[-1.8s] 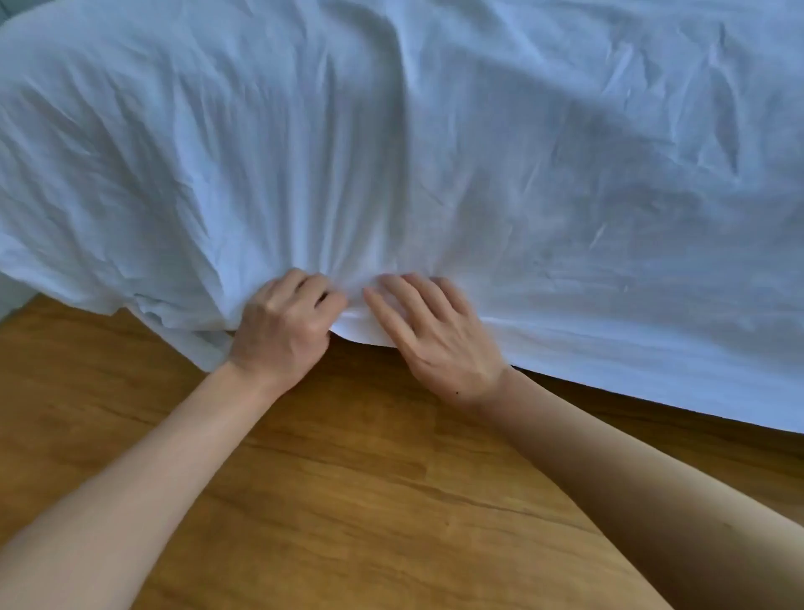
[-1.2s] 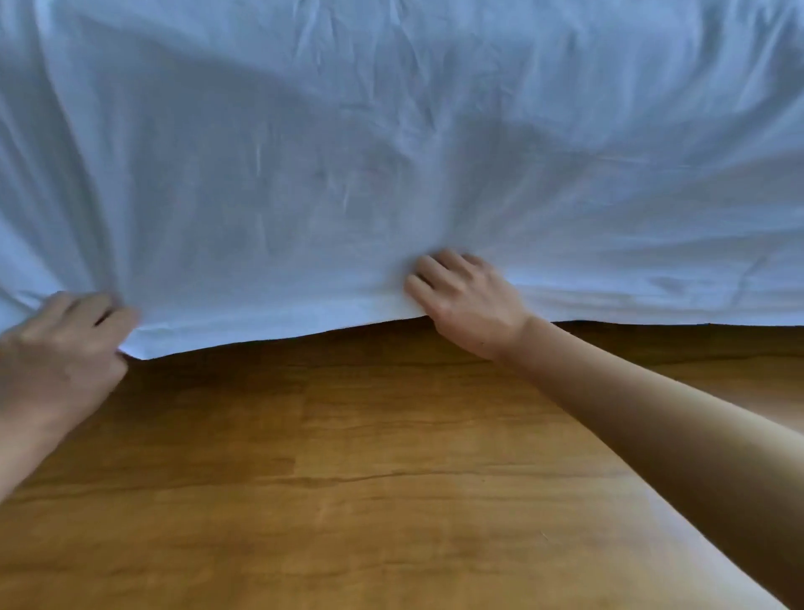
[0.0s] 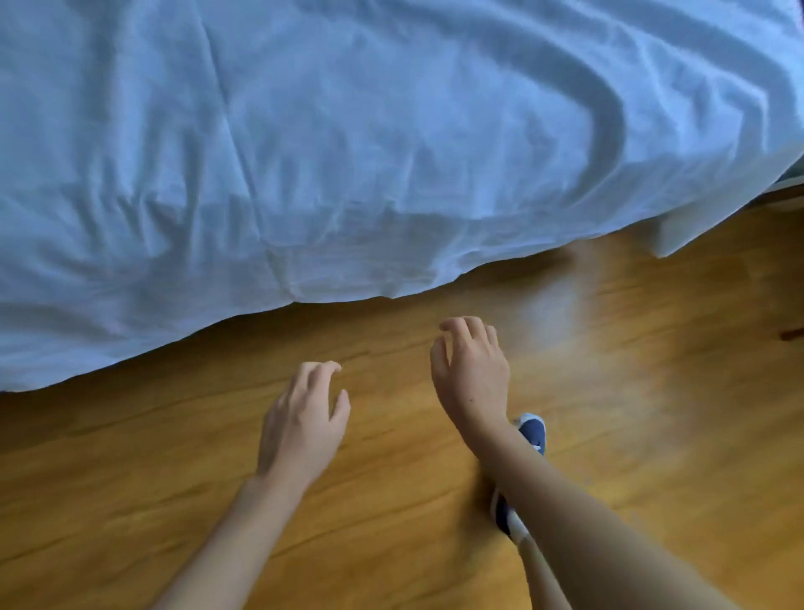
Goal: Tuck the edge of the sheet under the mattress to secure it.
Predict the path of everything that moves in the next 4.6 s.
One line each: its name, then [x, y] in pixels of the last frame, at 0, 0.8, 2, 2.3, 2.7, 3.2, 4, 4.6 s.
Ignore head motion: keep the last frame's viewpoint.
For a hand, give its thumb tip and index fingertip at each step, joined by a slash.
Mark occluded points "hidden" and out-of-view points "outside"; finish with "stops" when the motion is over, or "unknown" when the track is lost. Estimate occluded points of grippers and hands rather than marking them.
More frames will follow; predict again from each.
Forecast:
white bed sheet: [352, 145] [446, 202] [471, 206] [484, 197] [498, 208] [498, 196] [563, 20] outside
left hand: [342, 389]/[337, 367] [462, 271]/[457, 268] [443, 268]/[443, 273] [445, 266]/[440, 259] [467, 251]/[458, 244] [445, 268]/[441, 272] [696, 53]/[674, 23] outside
right hand: [442, 340]/[442, 329] [526, 243]/[519, 241] [556, 247]/[556, 253] [571, 228]/[558, 225] [607, 233]/[590, 242] [592, 237]/[585, 247] [760, 69]/[757, 53] outside

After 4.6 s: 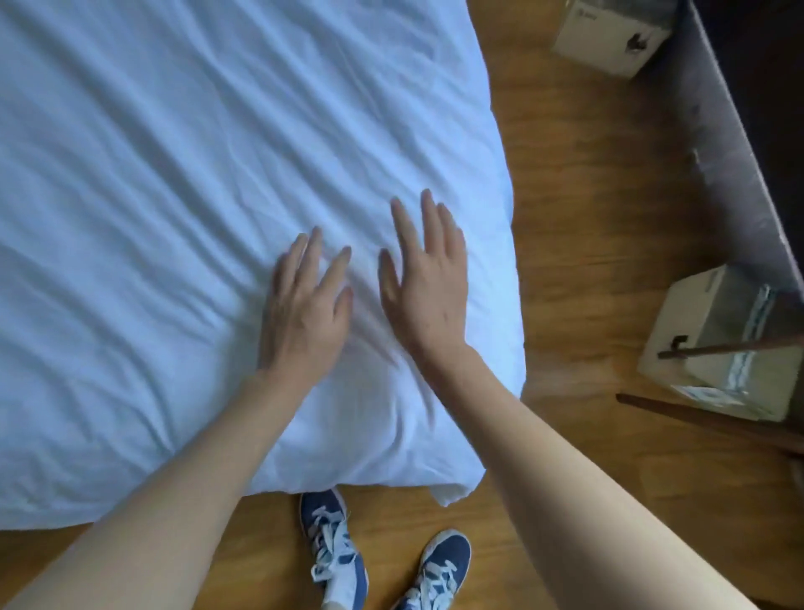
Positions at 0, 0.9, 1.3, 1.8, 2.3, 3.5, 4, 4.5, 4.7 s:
white bed sheet: [226, 214] [102, 137] [102, 137] [102, 137] [102, 137] outside outside outside outside
left hand: [344, 288]/[341, 253] outside outside [741, 301]/[681, 291] outside outside outside outside outside
right hand: [391, 253]/[401, 208] outside outside outside outside outside outside outside outside

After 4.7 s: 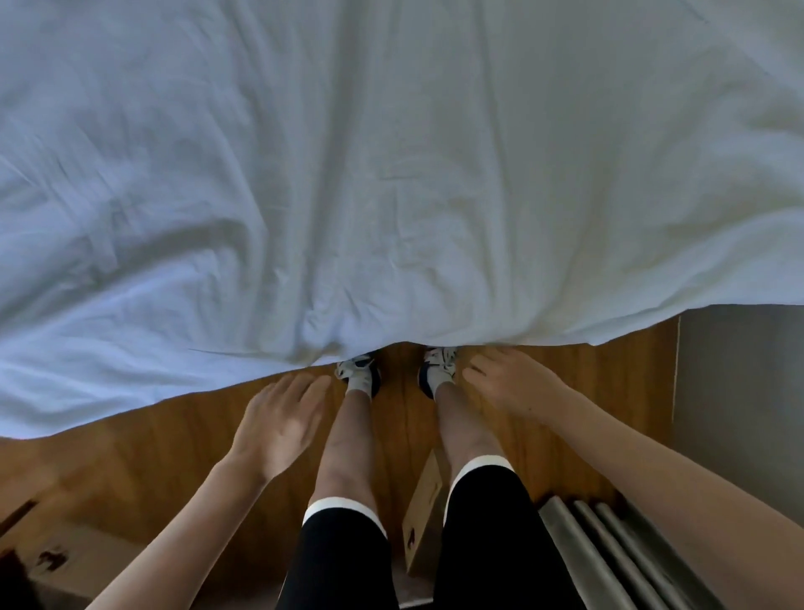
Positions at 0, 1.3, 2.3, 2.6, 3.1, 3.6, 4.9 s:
white bed sheet: [389, 170] [502, 101] [757, 106] [720, 108] [709, 109] [658, 119] [298, 80]
left hand: [316, 395]/[322, 383] [378, 230]/[358, 198] [777, 277]/[766, 289] [695, 369]/[721, 364] [714, 253]/[699, 237] [624, 292]/[598, 301] [290, 356]/[278, 347]
right hand: [493, 377]/[485, 377] [561, 208]/[574, 173] outside outside outside outside [397, 325]/[402, 306]

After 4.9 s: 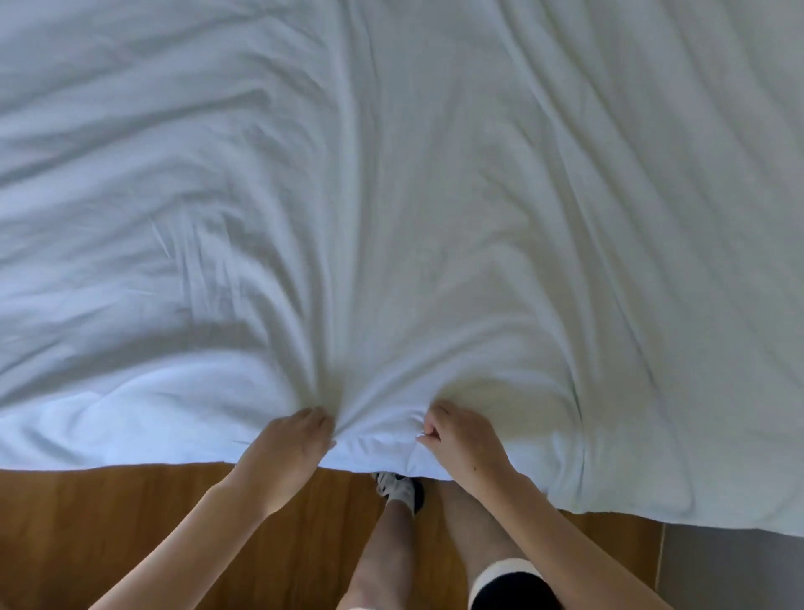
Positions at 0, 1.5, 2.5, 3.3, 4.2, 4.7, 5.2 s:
white bed sheet: [402, 233] [151, 212] outside outside outside outside [439, 66]
left hand: [319, 461]/[316, 452] outside outside outside outside outside outside
right hand: [423, 454]/[438, 441] [122, 459]/[114, 444] outside outside outside outside outside

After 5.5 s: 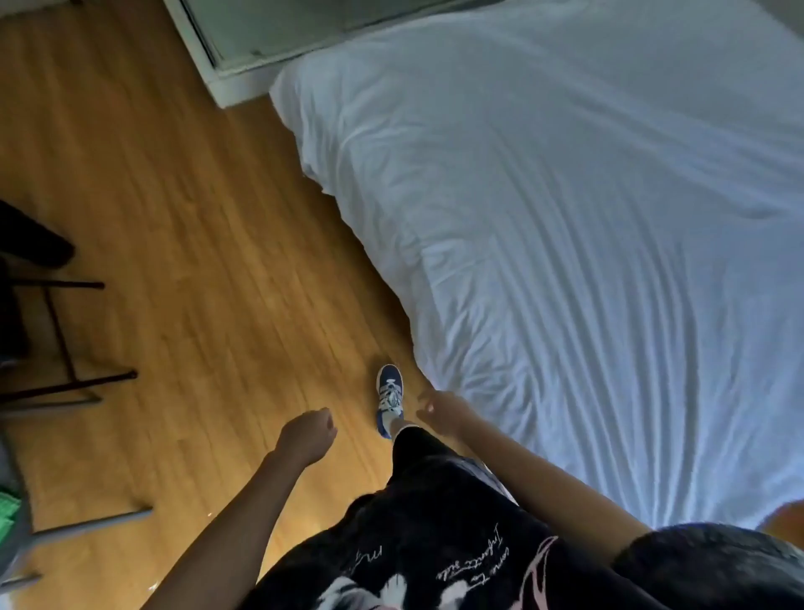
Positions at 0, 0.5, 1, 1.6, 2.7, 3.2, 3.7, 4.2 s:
left hand: [333, 423]/[326, 430] [242, 269]/[237, 276] [172, 103]/[169, 112] outside outside outside outside outside
right hand: [418, 409]/[420, 400] [315, 242]/[322, 244] [241, 109]/[250, 117] outside/[248, 0] outside outside outside outside

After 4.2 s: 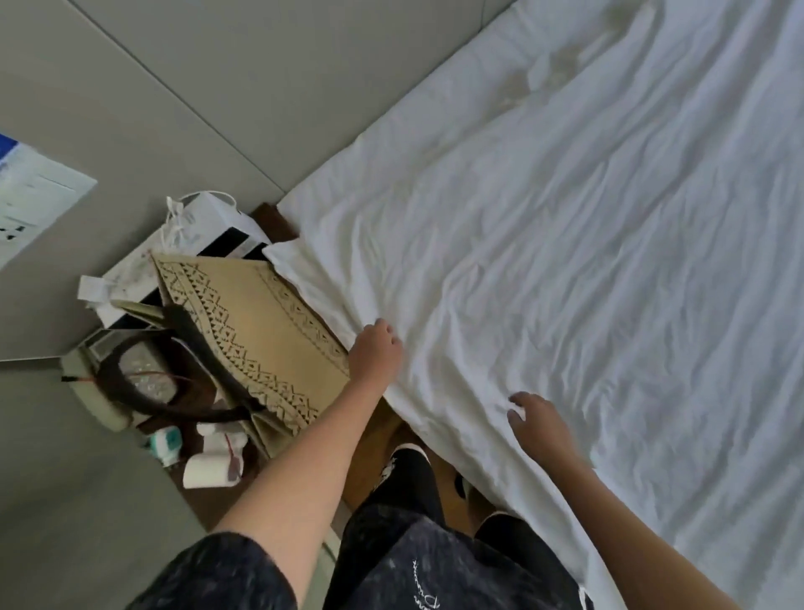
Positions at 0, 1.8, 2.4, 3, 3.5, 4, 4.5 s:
white bed sheet: [590, 264] [469, 291] [479, 328] [458, 331] [455, 319] [457, 290] [468, 282]
right hand: [513, 407]/[511, 394] [369, 370]/[376, 355] [424, 472]/[425, 468] [419, 467]/[416, 468] [415, 365]/[419, 349] [358, 332]/[351, 308] [403, 267]/[409, 239]

